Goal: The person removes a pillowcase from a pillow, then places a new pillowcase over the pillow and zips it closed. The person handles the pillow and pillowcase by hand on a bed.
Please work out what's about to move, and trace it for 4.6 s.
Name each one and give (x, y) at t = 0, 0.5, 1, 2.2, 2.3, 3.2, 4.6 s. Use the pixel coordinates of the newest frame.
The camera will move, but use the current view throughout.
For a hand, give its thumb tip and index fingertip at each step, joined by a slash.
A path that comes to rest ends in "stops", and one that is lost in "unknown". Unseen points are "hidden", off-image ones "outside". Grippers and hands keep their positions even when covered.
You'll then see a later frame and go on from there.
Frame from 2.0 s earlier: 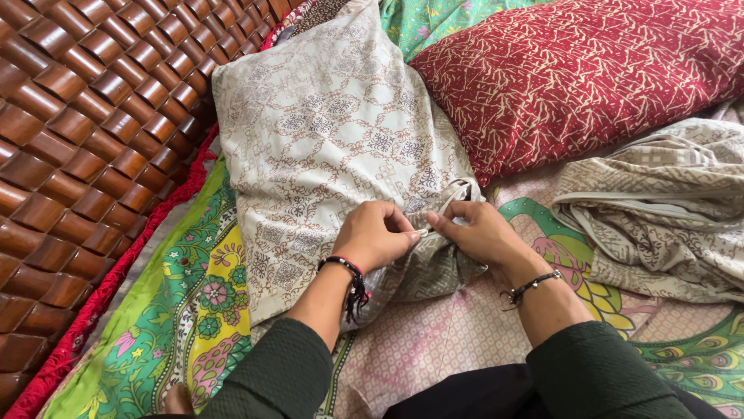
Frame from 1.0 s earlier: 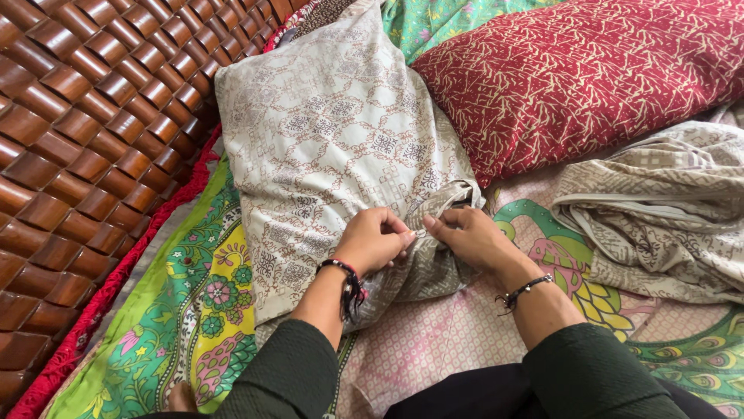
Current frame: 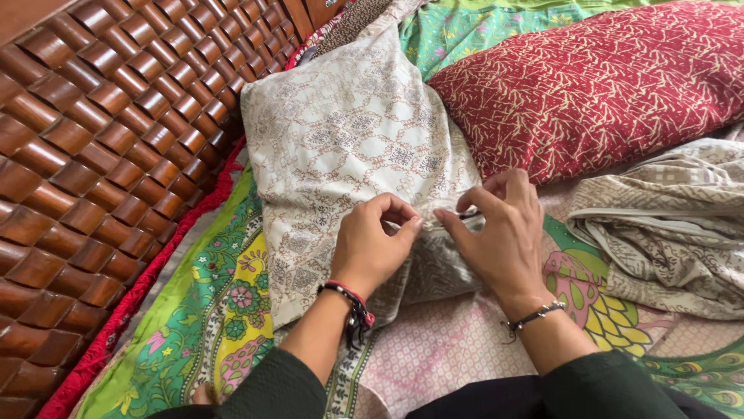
left hand: (416, 224)/(408, 224) (414, 253)/(405, 229) (381, 238)/(393, 215) (423, 237)/(411, 239) (423, 237)/(412, 239) (421, 239)/(413, 241) (420, 243)/(413, 244)
right hand: (441, 216)/(467, 212) (426, 240)/(429, 219) (446, 234)/(441, 223) (441, 231)/(431, 226) (441, 231)/(430, 226) (438, 231)/(434, 224) (439, 225)/(443, 249)

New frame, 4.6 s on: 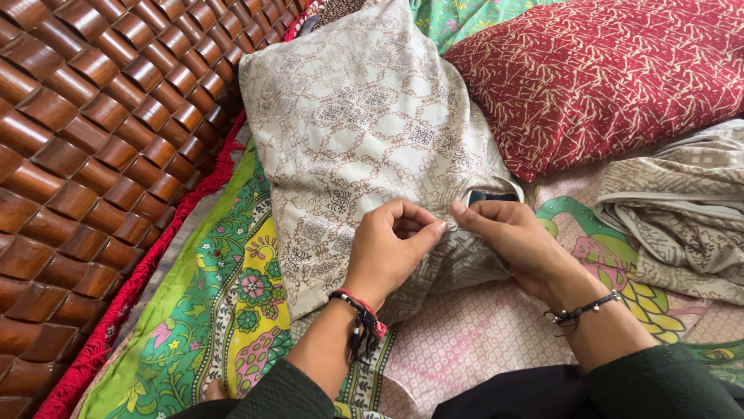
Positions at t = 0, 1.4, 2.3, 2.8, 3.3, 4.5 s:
left hand: (441, 226)/(431, 227) (440, 233)/(429, 235) (437, 231)/(425, 235) (440, 232)/(428, 236) (439, 233)/(429, 235) (437, 236)/(423, 240)
right hand: (460, 207)/(462, 233) (453, 213)/(457, 238) (452, 216)/(457, 240) (450, 220)/(455, 240) stops

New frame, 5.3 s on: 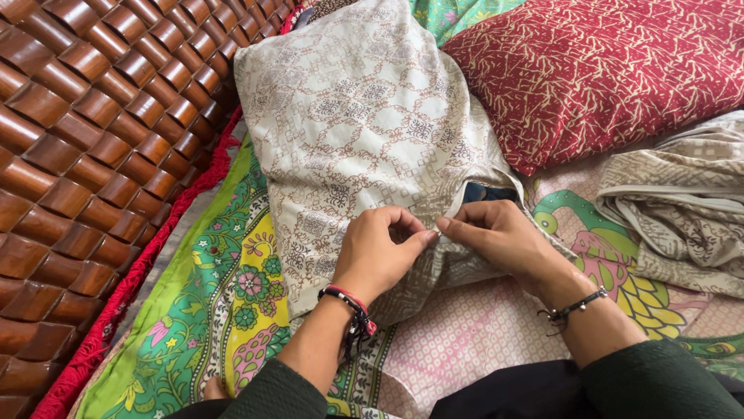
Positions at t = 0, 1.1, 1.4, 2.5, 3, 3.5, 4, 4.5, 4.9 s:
left hand: (432, 235)/(419, 239) (430, 235)/(418, 237) (429, 233)/(417, 234) (427, 233)/(421, 231) (423, 230)/(415, 231) (410, 233)/(402, 233) (397, 247)/(391, 243) (400, 238)/(392, 240) (396, 235)/(389, 235)
right hand: (442, 223)/(450, 246) (441, 221)/(451, 246) (442, 220)/(449, 246) (436, 226)/(438, 241) (443, 222)/(446, 235) (426, 223)/(446, 253) (410, 239)/(422, 267) (419, 218)/(400, 240) (426, 216)/(410, 241)

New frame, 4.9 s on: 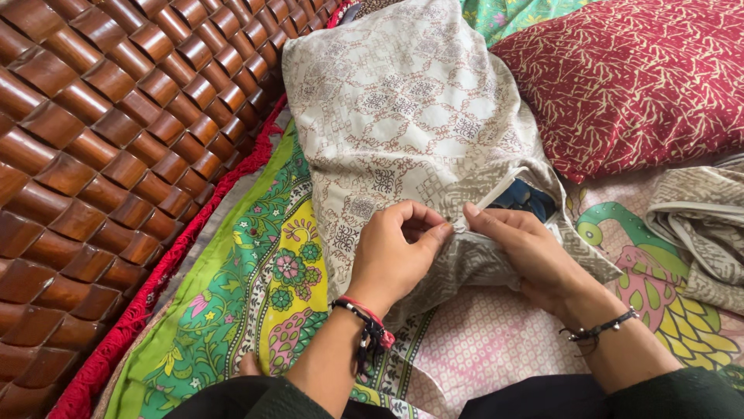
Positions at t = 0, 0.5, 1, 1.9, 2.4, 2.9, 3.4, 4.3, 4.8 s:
left hand: (446, 227)/(438, 227) (442, 229)/(431, 229) (448, 229)/(437, 227) (426, 266)/(400, 196) (367, 248)/(339, 166) (355, 245)/(345, 179) (349, 207)/(347, 210) (413, 196)/(404, 203) (457, 234)/(443, 230)
right hand: (477, 212)/(457, 235) (472, 215)/(454, 233) (465, 225)/(461, 243) (475, 215)/(459, 220) (467, 214)/(454, 228) (469, 214)/(455, 223) (476, 211)/(460, 216) (474, 213)/(459, 222) (470, 216)/(455, 224)

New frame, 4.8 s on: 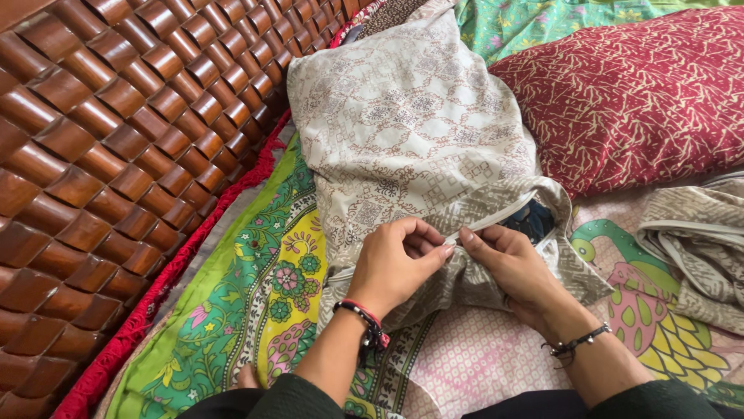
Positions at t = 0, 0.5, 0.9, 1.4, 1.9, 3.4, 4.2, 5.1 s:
left hand: (452, 251)/(439, 246) (441, 250)/(432, 249) (437, 249)/(428, 251) (435, 251)/(427, 251) (431, 247)/(425, 249) (438, 256)/(427, 254) (424, 254)/(418, 254) (423, 259)/(411, 259)
right hand: (465, 233)/(451, 240) (464, 229)/(450, 246) (451, 244)/(450, 258) (454, 238)/(454, 262) (455, 242)/(451, 258) (446, 248)/(454, 268) (442, 248)/(450, 265) (439, 252)/(448, 269)

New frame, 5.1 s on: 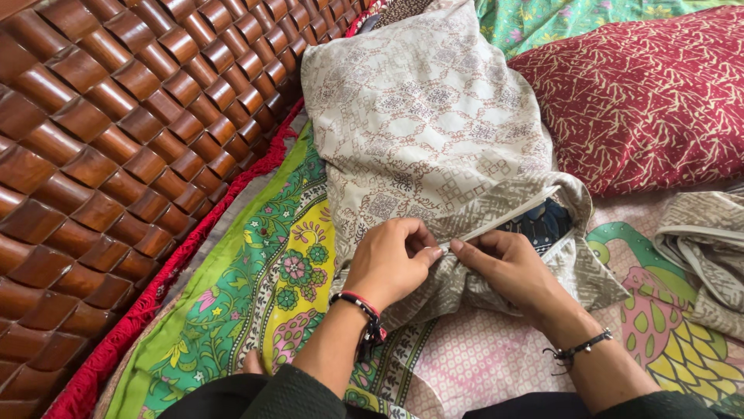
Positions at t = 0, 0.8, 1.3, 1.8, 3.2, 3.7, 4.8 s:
right hand: (455, 246)/(463, 264) (454, 249)/(459, 262) (447, 251)/(455, 266) (451, 249)/(452, 266) (452, 249)/(445, 262) (449, 252)/(451, 268) (446, 249)/(453, 271)

